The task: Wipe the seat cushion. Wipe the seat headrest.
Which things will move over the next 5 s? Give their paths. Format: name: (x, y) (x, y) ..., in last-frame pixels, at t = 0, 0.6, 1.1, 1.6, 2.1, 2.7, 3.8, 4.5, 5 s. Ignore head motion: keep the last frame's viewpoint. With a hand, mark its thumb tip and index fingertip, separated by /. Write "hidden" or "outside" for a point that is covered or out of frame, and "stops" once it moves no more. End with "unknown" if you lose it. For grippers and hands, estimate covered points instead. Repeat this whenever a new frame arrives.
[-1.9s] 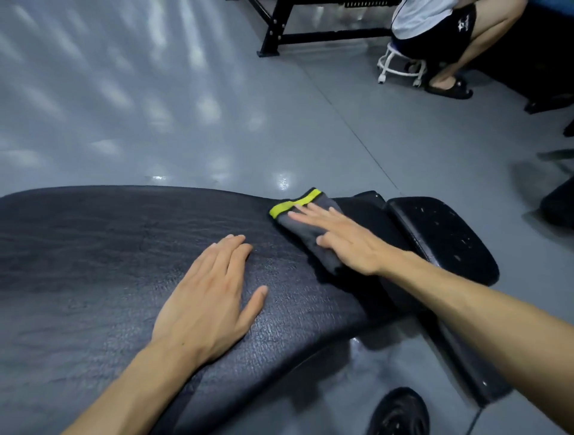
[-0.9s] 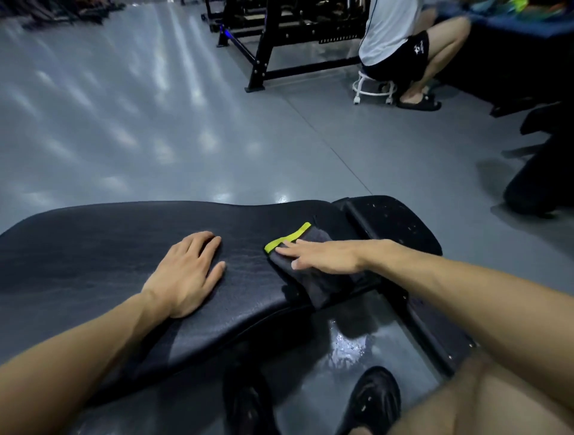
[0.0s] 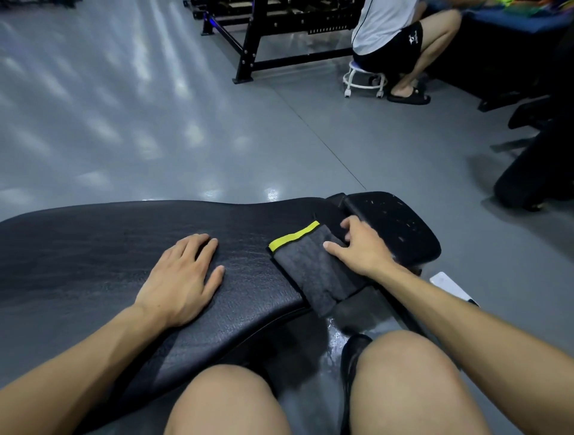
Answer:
gray cleaning cloth with yellow trim: (316, 267) (341, 244) (441, 238) (377, 194) (361, 193) (396, 193) (428, 305) (449, 260) (440, 248)
left hand: (221, 266)/(210, 244) (274, 255)/(280, 235) (321, 237)/(314, 227) stops
right hand: (323, 242)/(340, 229) (354, 247)/(344, 253) (425, 240)/(435, 232) (353, 199)/(359, 182) (340, 204)/(338, 192) (393, 192)/(396, 197) (448, 300)/(417, 294) (442, 255)/(426, 255) (447, 237)/(433, 244)

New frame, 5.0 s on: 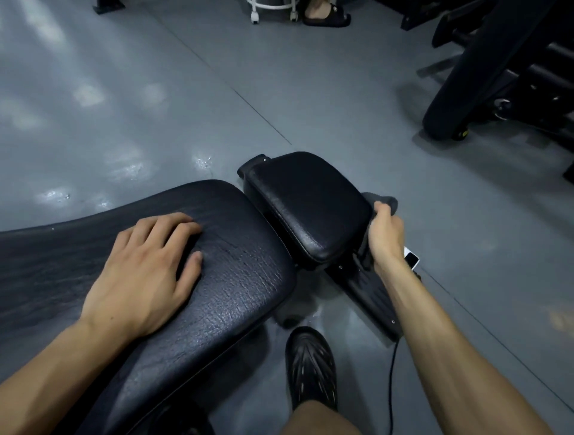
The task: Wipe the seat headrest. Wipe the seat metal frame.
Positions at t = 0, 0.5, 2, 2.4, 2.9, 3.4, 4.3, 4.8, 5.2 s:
gray cleaning cloth with yellow trim: (373, 220) (368, 211) (242, 163) (237, 171) (297, 234) (336, 161) (150, 186) (244, 212) (281, 256)
left hand: (197, 255)/(194, 236) (196, 254)/(193, 233) (196, 253)/(193, 234) (196, 252)/(193, 233) (196, 254)/(192, 236) (194, 254)/(190, 238) (189, 251)/(191, 237) (192, 260)/(194, 237) (85, 335)/(98, 290)
right hand: (380, 205)/(365, 215) (346, 206)/(353, 182) (226, 185)/(249, 186) (229, 183)/(232, 186) (299, 277)/(300, 276) (347, 112)/(337, 143) (133, 172)/(161, 195) (255, 203)/(254, 218) (296, 238)/(288, 252)

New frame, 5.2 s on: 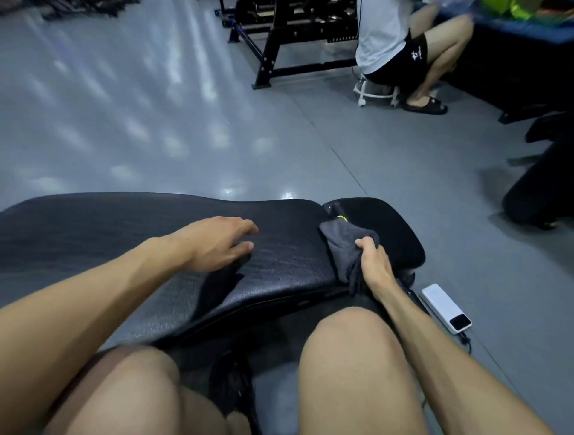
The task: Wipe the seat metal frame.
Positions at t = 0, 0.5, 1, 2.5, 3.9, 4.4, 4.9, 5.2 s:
gray cleaning cloth with yellow trim: (346, 249) (381, 221) (297, 199) (106, 186) outside outside outside outside
left hand: (252, 241)/(255, 228) (176, 279)/(184, 268) (164, 252)/(177, 243) outside/(16, 241) outside outside outside outside
right hand: (359, 238)/(351, 250) (393, 190)/(377, 200) (291, 184)/(295, 202) (94, 186)/(118, 195) outside outside outside outside

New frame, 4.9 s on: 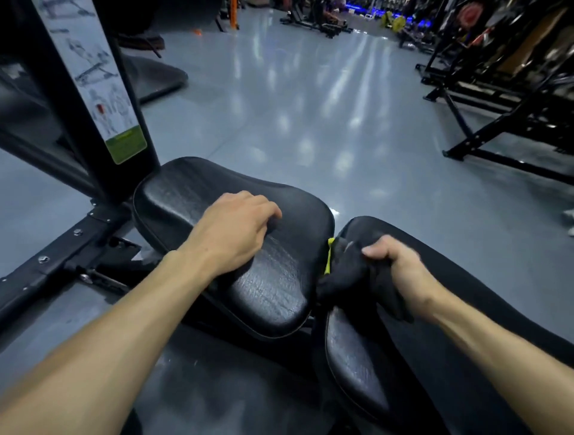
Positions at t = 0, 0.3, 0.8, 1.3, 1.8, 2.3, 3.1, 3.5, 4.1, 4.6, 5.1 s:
gray cleaning cloth with yellow trim: (359, 276) (390, 179) (285, 174) (265, 172) (165, 163) (120, 235) (171, 305) (191, 317) (317, 385) (316, 376) (355, 330)
left hand: (259, 220)/(276, 218) (236, 215)/(251, 208) (177, 218)/(193, 209) (127, 212)/(150, 197) (36, 207)/(68, 192) outside/(29, 213) (20, 255)/(65, 238) (92, 264)/(124, 254) (149, 301)/(177, 288) (181, 293)/(206, 286) (189, 310)/(214, 303)
right hand: (365, 251)/(352, 264) (410, 141)/(390, 158) (276, 163)/(280, 179) (257, 165)/(268, 183) (130, 164)/(164, 172) (89, 286)/(138, 272) (172, 360)/(198, 336) (183, 373)/(211, 357) (315, 345)/(348, 359) (297, 419)/(318, 429) (334, 307)/(357, 318)

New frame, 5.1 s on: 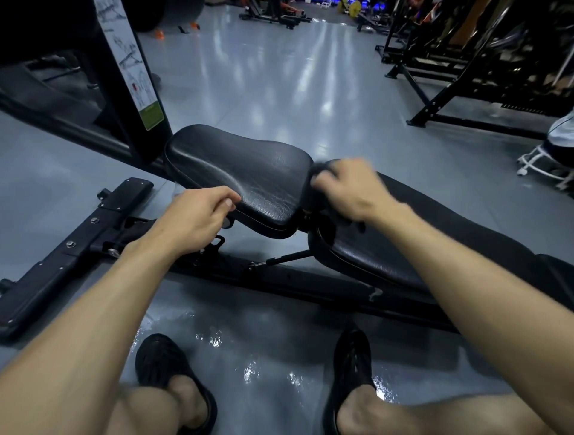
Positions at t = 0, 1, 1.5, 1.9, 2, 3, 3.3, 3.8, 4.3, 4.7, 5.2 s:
gray cleaning cloth with yellow trim: (330, 193) (407, 333) (348, 287) (368, 287) (373, 287) (432, 297) (483, 302) (522, 315) (528, 319) outside outside
left hand: (226, 198)/(240, 197) (259, 220)/(271, 219) (308, 219)/(319, 217) (350, 209)/(361, 211) (346, 208)/(357, 210) (404, 238)/(410, 242) (421, 247)/(426, 253) (466, 270)/(471, 270) (481, 272)/(494, 268) (482, 274)/(495, 272) (555, 306)/(561, 300)
right hand: (315, 176)/(331, 190) (419, 294)/(411, 312) (386, 272)/(360, 271) unknown

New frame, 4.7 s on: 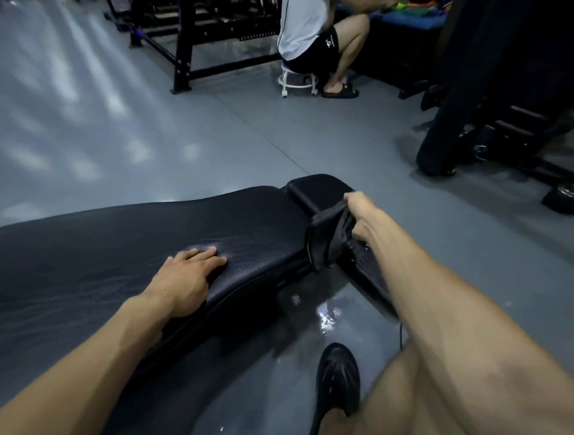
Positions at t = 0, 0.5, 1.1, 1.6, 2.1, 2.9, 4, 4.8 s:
gray cleaning cloth with yellow trim: (330, 235) (388, 246) (368, 215) (358, 197) (329, 191) (334, 187) (298, 216) (257, 233)
left hand: (204, 273)/(225, 253) (288, 246)/(294, 233) (290, 236)/(294, 230) (290, 237)/(294, 230) (290, 237)/(294, 230) (288, 240)/(294, 232) (194, 275)/(207, 262) (147, 281)/(158, 269)
right hand: (344, 197)/(337, 203) (402, 218)/(388, 225) (370, 194)/(370, 204) (323, 197)/(326, 191) (300, 187)/(302, 175) (319, 169)/(333, 180) (287, 221)/(278, 213) (249, 245)/(248, 218)

